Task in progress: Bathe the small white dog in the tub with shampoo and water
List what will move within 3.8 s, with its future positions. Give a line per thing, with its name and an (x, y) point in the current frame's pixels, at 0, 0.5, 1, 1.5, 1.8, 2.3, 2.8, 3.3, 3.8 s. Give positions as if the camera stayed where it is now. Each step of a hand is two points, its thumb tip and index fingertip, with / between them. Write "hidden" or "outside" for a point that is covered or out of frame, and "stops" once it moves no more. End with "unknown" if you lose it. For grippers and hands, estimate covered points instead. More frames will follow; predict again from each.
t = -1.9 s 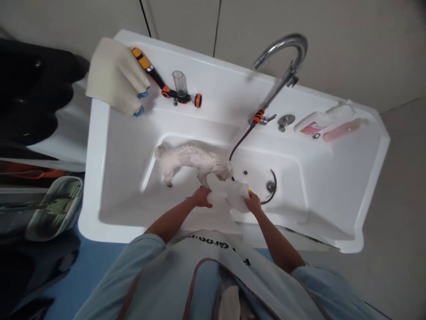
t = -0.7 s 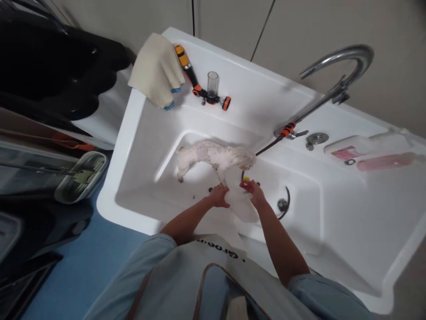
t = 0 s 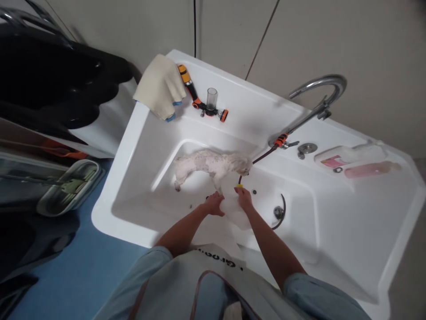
translucent squeeze bottle: (225, 205) (223, 205) (224, 206) (222, 206) (219, 205) (214, 204) (217, 204) (217, 202) (213, 204)
yellow nozzle cap: (239, 187) (235, 187) (238, 186) (236, 187) (234, 184) (268, 223) (279, 186) (282, 164) (278, 203)
dark rubber hose: (240, 180) (240, 180) (240, 180) (240, 180) (240, 180) (250, 205) (265, 192) (260, 177) (239, 201)
left hand: (222, 217)/(223, 201) (219, 217)/(222, 200) (219, 217)/(222, 200) (217, 215)/(221, 201) (215, 213)/(218, 200) (212, 211)/(213, 199) (216, 212)/(217, 199) (217, 211)/(216, 197) (214, 212)/(212, 200)
right hand: (238, 185)/(235, 189) (233, 186)/(230, 192) (237, 184)/(232, 189) (236, 183)/(228, 189) (229, 187)/(226, 190) (264, 226)/(262, 222) (279, 194)/(273, 188) (271, 177)/(277, 166) (274, 211)/(274, 201)

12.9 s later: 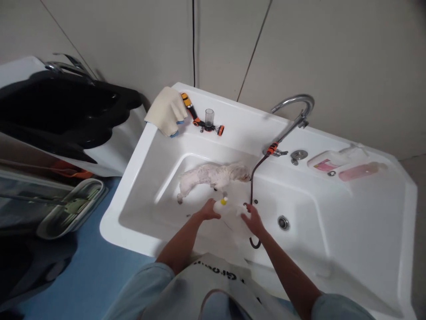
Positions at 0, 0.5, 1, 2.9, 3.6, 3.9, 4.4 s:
translucent squeeze bottle: (220, 208) (216, 194) (253, 181) (249, 160) (243, 154) (222, 148) (274, 167)
yellow nozzle cap: (224, 202) (215, 185) (230, 181) (221, 162) (222, 161) (229, 164) (239, 169)
large shampoo pump jug: (238, 220) (251, 214) (261, 207) stops
left hand: (219, 218)/(219, 206) (222, 198)/(216, 191) (223, 186)/(222, 190) (203, 172)/(205, 174) (201, 174)/(202, 172) (189, 176)/(191, 174) (212, 179)/(215, 179)
right hand: (243, 211)/(242, 206) (262, 212)/(262, 213) (241, 180)/(241, 179) (231, 161)/(243, 158) (232, 154)/(240, 153) (206, 152)/(215, 149) (260, 166)/(272, 167)

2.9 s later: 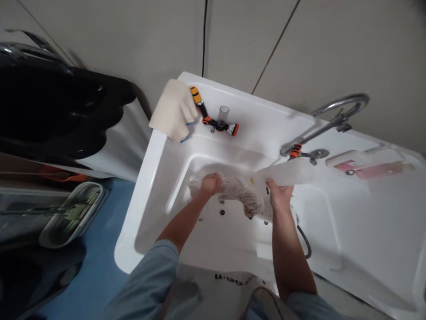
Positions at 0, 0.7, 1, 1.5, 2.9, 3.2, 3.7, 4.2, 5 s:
translucent squeeze bottle: (283, 174) (270, 164) (248, 159) (308, 180) hidden hidden hidden hidden hidden
yellow nozzle cap: (252, 180) (252, 177) (259, 179) (269, 183) (257, 209) (257, 209) (257, 209) hidden hidden
left hand: (219, 178)/(220, 180) (215, 181)/(216, 177) (203, 184)/(204, 180) (229, 186)/(231, 185) (225, 194)/(226, 190) (214, 187)/(215, 183) (205, 184)/(207, 181) (221, 183)/(219, 183) (209, 191)/(202, 182)
right hand: (262, 176)/(273, 170) (259, 165)/(265, 160) (231, 166)/(239, 160) (292, 180)/(304, 177) unknown

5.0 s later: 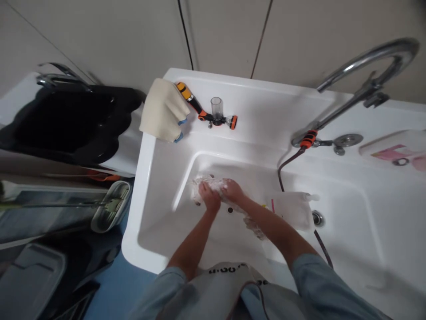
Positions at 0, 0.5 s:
right hand: (222, 192)/(218, 186) (215, 198)/(210, 196)

